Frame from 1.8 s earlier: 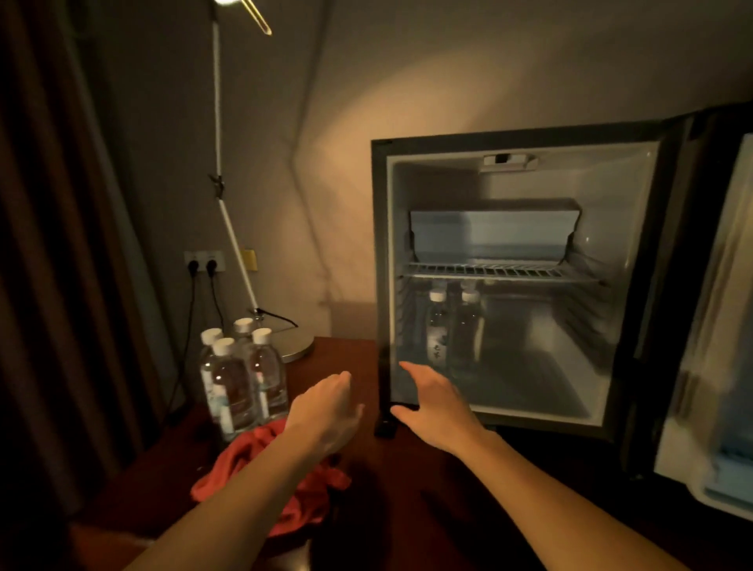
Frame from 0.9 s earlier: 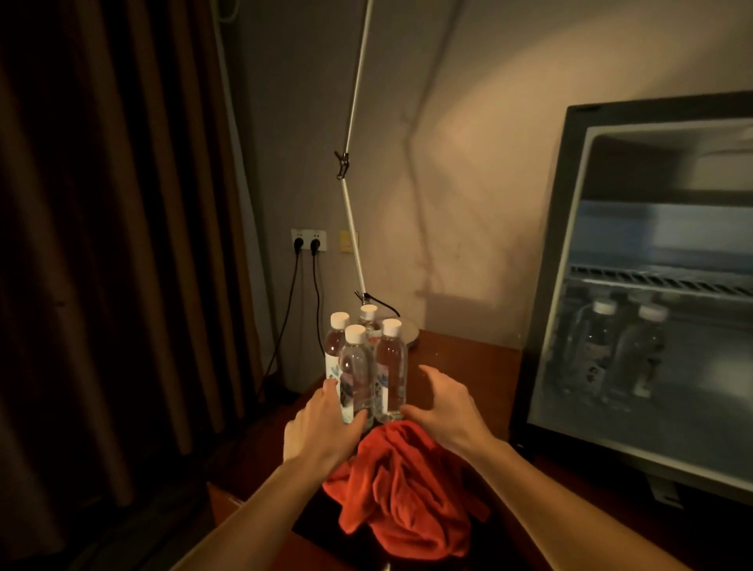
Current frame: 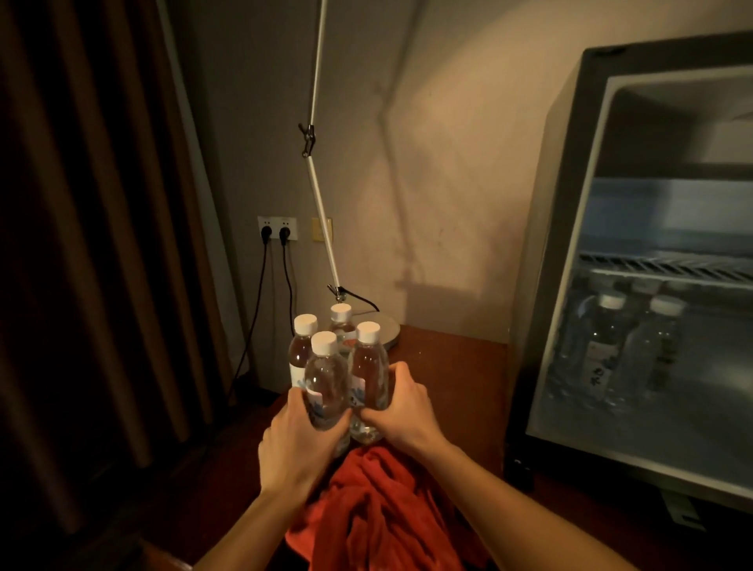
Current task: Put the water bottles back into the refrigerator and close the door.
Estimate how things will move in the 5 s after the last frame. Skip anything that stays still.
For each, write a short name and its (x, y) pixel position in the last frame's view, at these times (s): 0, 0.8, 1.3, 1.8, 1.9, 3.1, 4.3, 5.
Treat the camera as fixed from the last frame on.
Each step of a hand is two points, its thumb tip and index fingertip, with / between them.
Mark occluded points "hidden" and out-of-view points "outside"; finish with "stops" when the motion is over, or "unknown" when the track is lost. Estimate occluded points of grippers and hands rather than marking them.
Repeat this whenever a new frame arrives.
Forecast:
clear water bottle with white cap: (326, 390) (521, 409) (722, 411) (732, 375) (729, 368) (697, 345) stops
clear water bottle with white cap: (368, 380) (615, 420) outside outside outside outside stops
clear water bottle with white cap: (301, 359) (301, 359) (301, 359) (301, 359) (301, 359) (301, 359) (310, 367) (352, 359)
clear water bottle with white cap: (342, 336) (342, 336) (342, 336) (342, 336) (342, 336) (342, 336) (344, 356) (407, 362)
left hand: (354, 409)/(315, 409) (572, 448)/(507, 433) outside/(714, 430) outside/(749, 407) outside/(741, 390) (630, 421)/(581, 402) (331, 399)/(303, 382) (376, 403)/(348, 373)
right hand: (354, 409)/(380, 379) (589, 469)/(630, 424) outside outside outside (645, 440)/(659, 405) (327, 393)/(344, 360) (388, 410)/(410, 375)

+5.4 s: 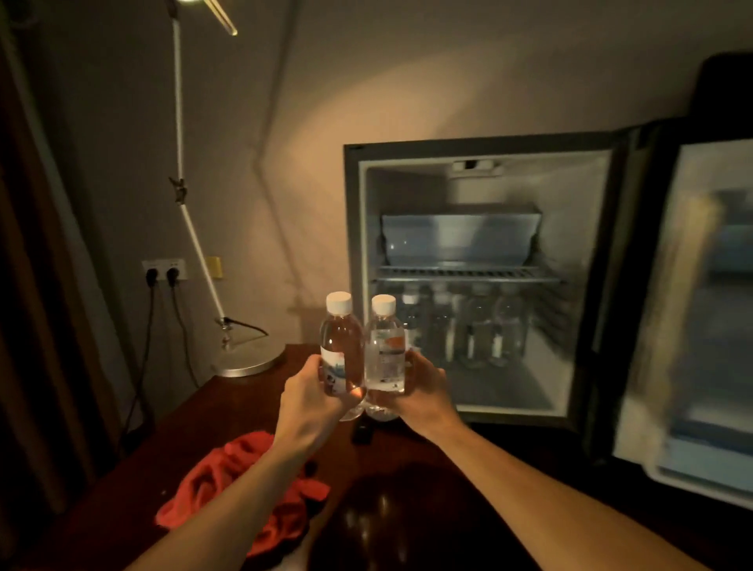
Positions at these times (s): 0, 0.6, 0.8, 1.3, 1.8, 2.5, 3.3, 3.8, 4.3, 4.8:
clear water bottle with white cap: (341, 356) (475, 337) (481, 337) (482, 334) (482, 332) (485, 339) stops
clear water bottle with white cap: (384, 357) (521, 338) (518, 340) (512, 335) (511, 336) (517, 339) stops
mini refrigerator door: (694, 312) (694, 312) (694, 312) (694, 312) (694, 312) (694, 312) (694, 312) (694, 312) outside outside
left hand: (364, 394)/(342, 369) (498, 371)/(474, 358) (504, 368)/(482, 353) (497, 362)/(477, 349) (501, 361)/(479, 352) (554, 400)/(537, 366) outside outside outside outside
right hand: (361, 399)/(381, 371) (495, 368)/(512, 352) (502, 363)/(522, 349) (493, 356)/(504, 347) (492, 360)/(504, 360) (581, 389)/(583, 355) outside outside outside outside

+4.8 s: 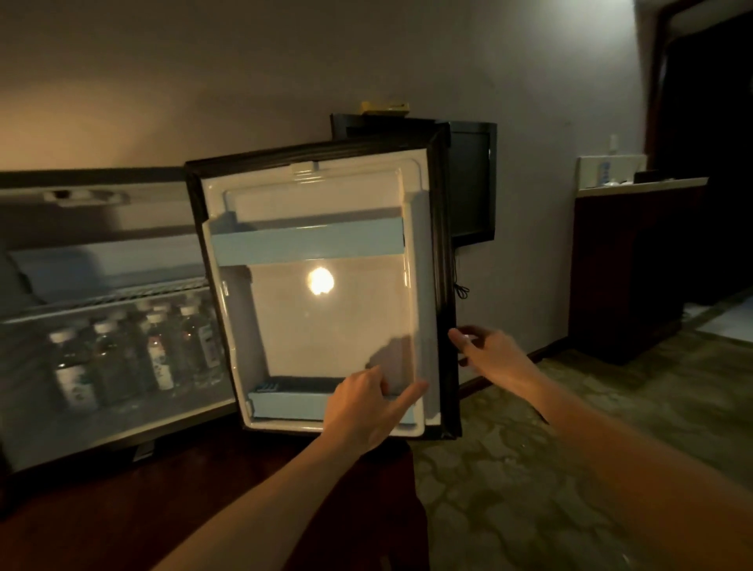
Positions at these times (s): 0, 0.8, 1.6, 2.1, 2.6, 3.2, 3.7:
mini refrigerator door: (327, 286) (269, 341) (121, 331) (133, 311) (118, 314) (87, 321) (87, 321)
left hand: (427, 385)/(390, 400) (195, 489)/(180, 482) outside outside (19, 460)/(20, 417) (41, 422)/(24, 380) (47, 384)/(35, 356)
right hand: (449, 332)/(448, 331) (294, 480)/(299, 449) (11, 516)/(44, 462) (58, 439)/(70, 393) (57, 432)/(70, 383) (84, 415)/(112, 355) (71, 382)/(100, 335)

